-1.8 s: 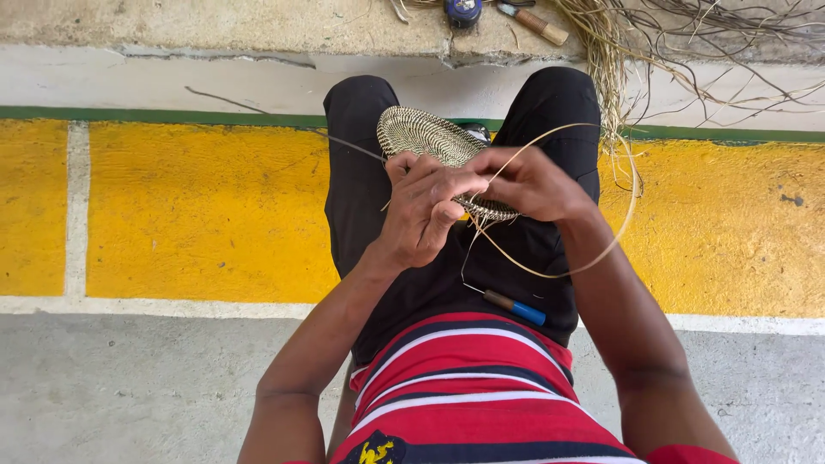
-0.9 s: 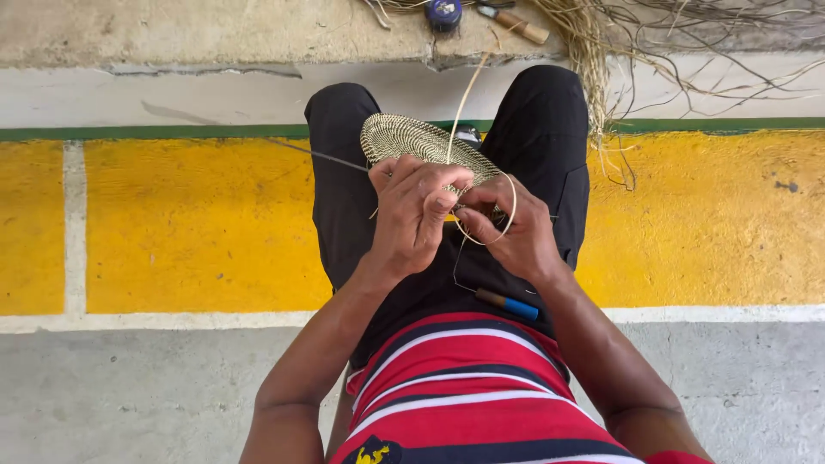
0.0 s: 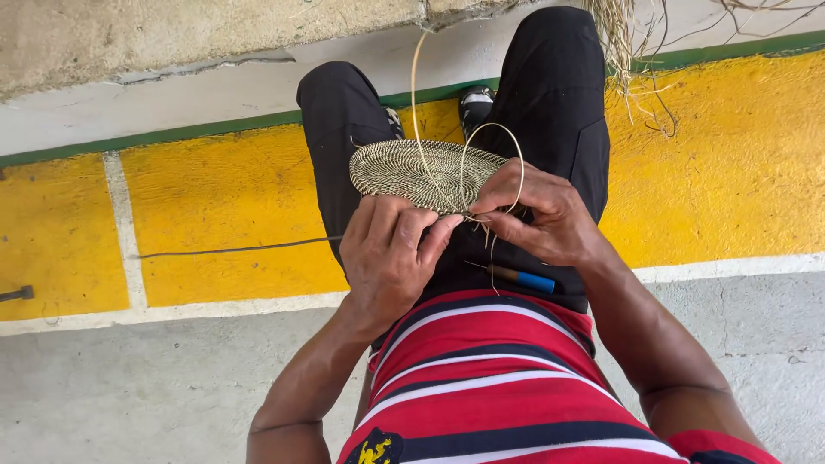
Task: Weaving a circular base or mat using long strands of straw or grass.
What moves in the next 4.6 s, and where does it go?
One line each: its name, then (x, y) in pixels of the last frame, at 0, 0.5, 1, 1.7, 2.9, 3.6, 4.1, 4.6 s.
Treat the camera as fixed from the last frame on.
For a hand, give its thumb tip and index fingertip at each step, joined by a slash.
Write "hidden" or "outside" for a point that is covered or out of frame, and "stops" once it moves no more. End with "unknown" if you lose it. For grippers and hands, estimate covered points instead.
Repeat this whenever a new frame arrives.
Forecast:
long pale straw strand: (490, 125) (496, 120) (492, 169) (535, 224) hidden (485, 48) (636, 49) (632, 250)
left hand: (459, 224)/(433, 219) (453, 210)/(449, 199) (459, 218)/(462, 206) (447, 219)/(474, 207) (445, 206)/(463, 184) (452, 207)/(462, 184) (447, 208)/(462, 186) (452, 224)/(468, 197)
right hand: (483, 220)/(480, 209) (493, 190)/(487, 184) (480, 183)/(488, 202) (458, 174)/(458, 186) unknown

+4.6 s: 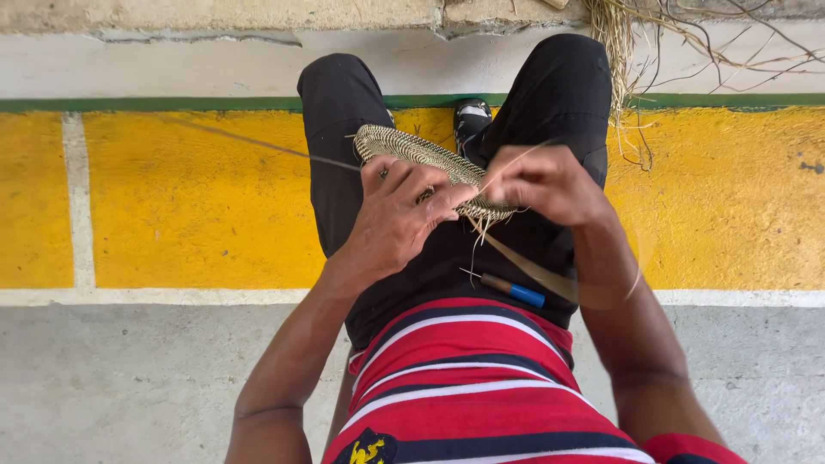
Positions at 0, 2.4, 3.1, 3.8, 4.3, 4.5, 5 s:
long pale straw strand: (625, 258) (539, 85) (485, 29) (512, 37) (510, 35) (511, 37) (514, 46)
left hand: (452, 216)/(474, 190) (448, 204)/(454, 178) (463, 206)/(464, 176) (462, 207)/(464, 177) (464, 208)/(456, 180) stops
right hand: (483, 203)/(477, 188) outside (508, 182)/(536, 145) (504, 187)/(521, 175) (508, 181)/(529, 170) (503, 185)/(531, 180) (486, 197)/(493, 186)

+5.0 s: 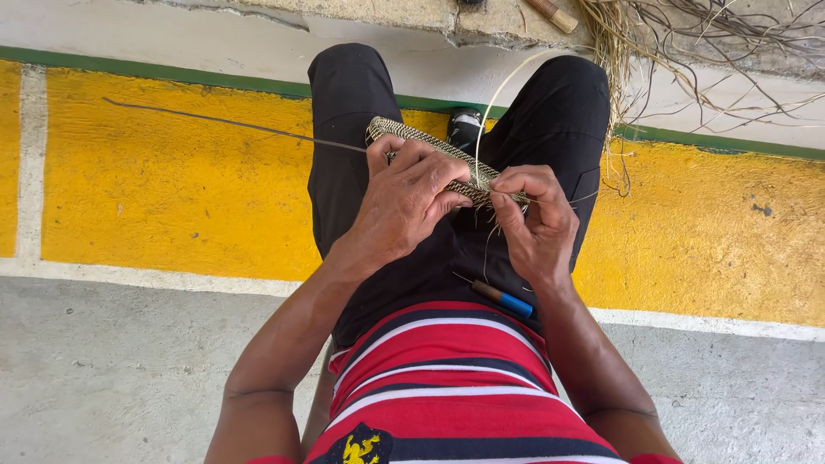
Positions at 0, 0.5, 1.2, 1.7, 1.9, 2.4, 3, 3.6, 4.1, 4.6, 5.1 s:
long pale straw strand: (544, 52) (539, 58) (539, 56) (470, 134) (450, 111) (591, 113) (543, 113) (566, 103) (542, 125) (564, 111) (547, 161)
awl with blue and brown handle: (499, 295) (499, 295) (499, 295) (503, 297) (496, 300) (503, 261) (499, 258) (494, 257) (486, 251) (492, 258) (485, 253)
left hand: (470, 205)/(467, 175) (469, 205)/(467, 176) (468, 211)/(466, 184) (471, 185)/(463, 159) (468, 201)/(460, 175) (472, 232)/(458, 210) (469, 234)/(463, 215) (470, 231)/(460, 213) (463, 232)/(462, 218) (466, 235)/(450, 217) (460, 238)/(454, 226)
right hand: (493, 197)/(503, 187) (481, 201)/(492, 195) (478, 207)/(490, 201) (495, 290)/(504, 273) (489, 307)/(493, 285) (491, 267)/(489, 238) (497, 252)/(478, 232) (486, 265)/(480, 235) (483, 256)/(475, 236) (484, 264)/(477, 232) (480, 259)/(471, 235)

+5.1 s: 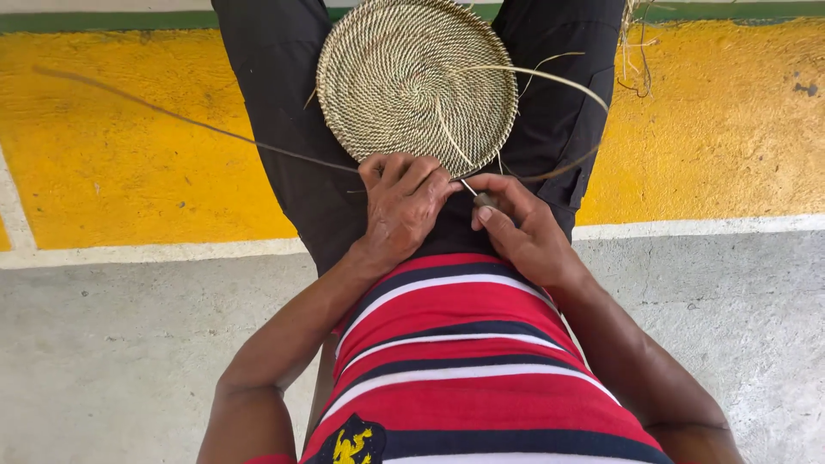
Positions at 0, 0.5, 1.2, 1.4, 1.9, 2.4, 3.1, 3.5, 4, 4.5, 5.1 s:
round woven straw base: (418, 88) (427, 89) (429, 86) (431, 85) (422, 80) (437, 81) (431, 77) (425, 76) (428, 76) stops
long pale straw strand: (561, 80) (567, 35) (572, 43) (580, 35) (554, 111) (570, 98) (558, 97) (557, 78) (563, 96) (558, 96) (549, 96)
awl with blue and brown handle: (487, 205) (491, 210) (491, 211) (492, 210) (482, 197) (495, 208) (488, 206) (483, 203) (475, 197) (473, 197) (463, 193)
left hand: (457, 189)/(449, 178) (462, 185)/(451, 170) (460, 182)/(451, 163) (460, 184)/(451, 164) (461, 188)/(452, 166) (464, 179)/(448, 167) (457, 179)/(456, 156) (451, 175)/(456, 153) (447, 177)/(459, 156) stops
right hand: (482, 211)/(471, 182) (484, 218)/(474, 181) (480, 219)/(472, 179) (480, 218)/(473, 180) (482, 205)/(471, 177) (485, 215)/(478, 175) (478, 213)/(469, 173) (476, 212)/(466, 171) (473, 205)/(462, 167) (466, 207)/(460, 170) (467, 202)/(459, 169)

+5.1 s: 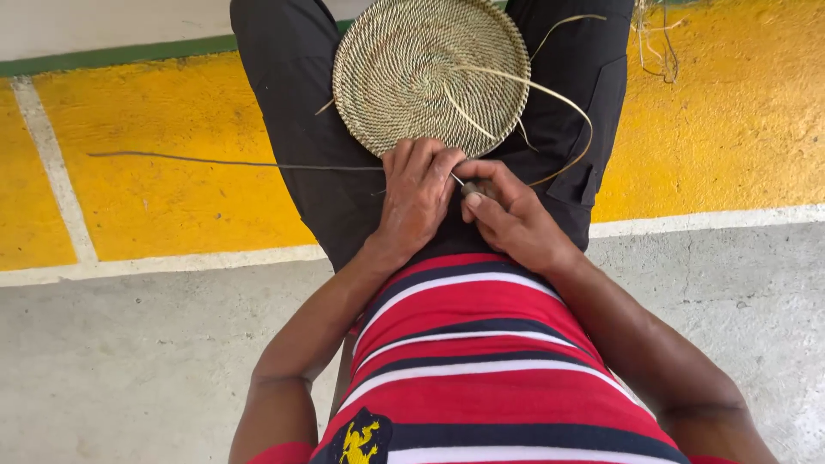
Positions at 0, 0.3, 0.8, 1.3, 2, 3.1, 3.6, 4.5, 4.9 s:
round woven straw base: (431, 77) (430, 81) (418, 140) (410, 141) (407, 148) (405, 132) stops
long pale straw strand: (548, 90) (543, 25) outside outside outside (624, 7) (539, 40) outside outside
awl with blue and brown handle: (474, 193) (497, 223) (492, 245) stops
left hand: (451, 177)/(462, 152) (449, 159)/(453, 140) (403, 188)/(404, 162) (392, 177)/(395, 169) (424, 226)/(409, 204) (426, 174)/(443, 153) (424, 171)/(423, 142) stops
right hand: (475, 200)/(467, 169) (487, 249)/(480, 211) (472, 181)/(474, 151) (458, 201)/(452, 185) (459, 205)/(457, 166) (468, 131)/(472, 150) outside (466, 163)/(474, 160) (468, 165)/(482, 164)

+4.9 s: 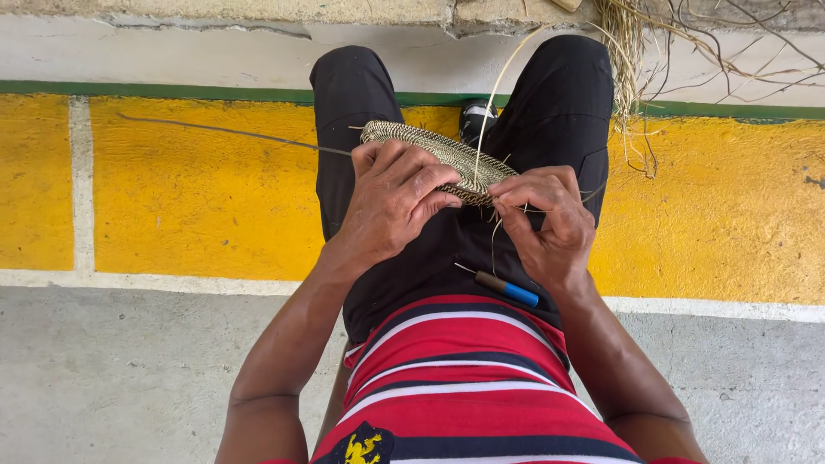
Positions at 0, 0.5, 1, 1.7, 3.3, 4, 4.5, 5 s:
long pale straw strand: (541, 28) (549, 52) (570, 266) (522, 149) (514, 94) (561, 71) (591, 283) (624, 266)
left hand: (459, 206)/(458, 178) (459, 206)/(459, 174) (448, 232)/(442, 205) (463, 217)/(473, 191) (453, 207)/(474, 183) (458, 211)/(475, 185) (452, 225)/(475, 200) (455, 233)/(476, 210)
right hand: (493, 201)/(506, 199) (477, 208)/(481, 204) (458, 212)/(453, 210) (495, 212)/(496, 207) (578, 121)/(610, 75) (482, 203)/(492, 197) (468, 195)/(455, 188) (472, 169)/(467, 173)

